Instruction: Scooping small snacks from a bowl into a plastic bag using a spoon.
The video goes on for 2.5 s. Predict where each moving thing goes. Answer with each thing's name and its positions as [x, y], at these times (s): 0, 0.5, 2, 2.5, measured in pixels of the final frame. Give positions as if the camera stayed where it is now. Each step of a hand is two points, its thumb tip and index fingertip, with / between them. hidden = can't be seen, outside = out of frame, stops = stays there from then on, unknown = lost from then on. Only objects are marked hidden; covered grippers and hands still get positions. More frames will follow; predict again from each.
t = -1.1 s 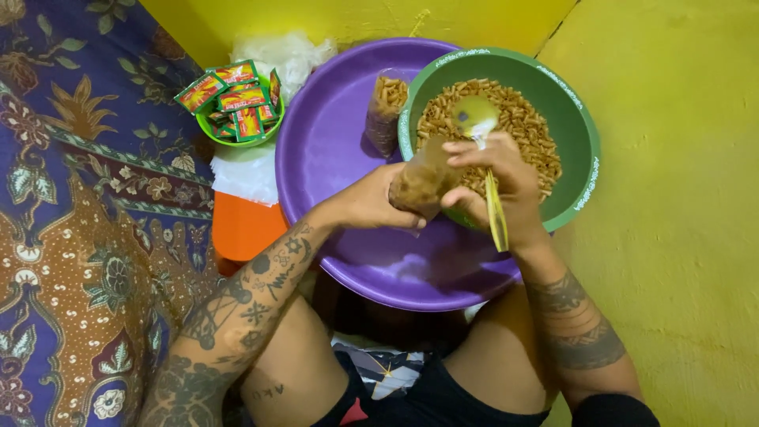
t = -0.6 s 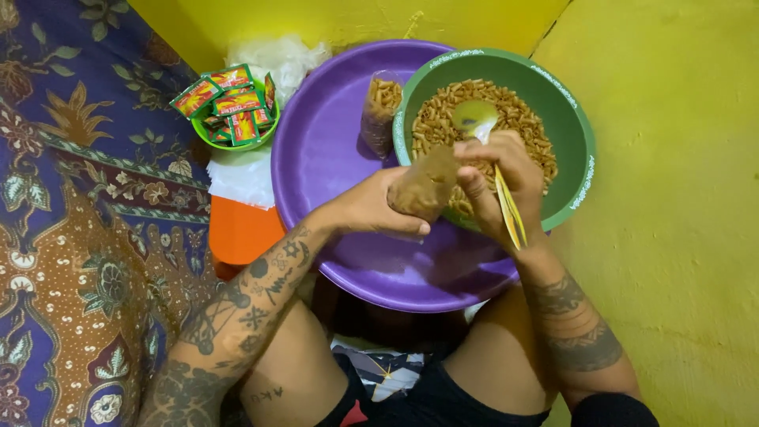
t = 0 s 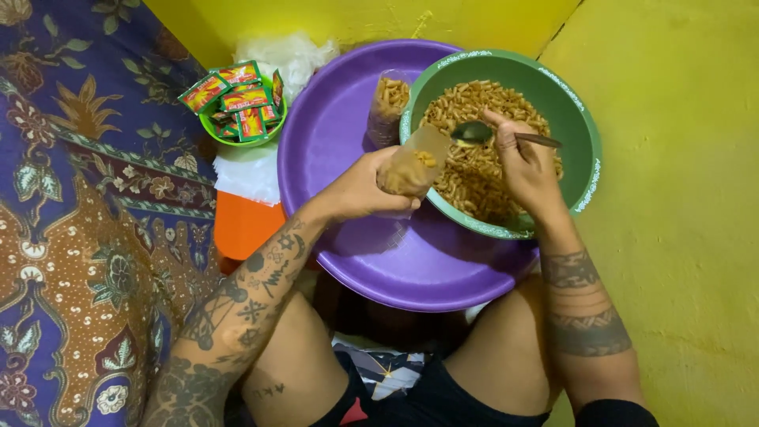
metal spoon: [508, 135] [491, 147] [518, 130] [519, 131]
left hand: [415, 212]/[423, 172] [413, 215]/[418, 182] [418, 222]/[424, 188] [415, 219]/[424, 185]
right hand: [510, 126]/[485, 114] [480, 151]/[477, 146] [509, 126]/[496, 135] [508, 129]/[493, 138]

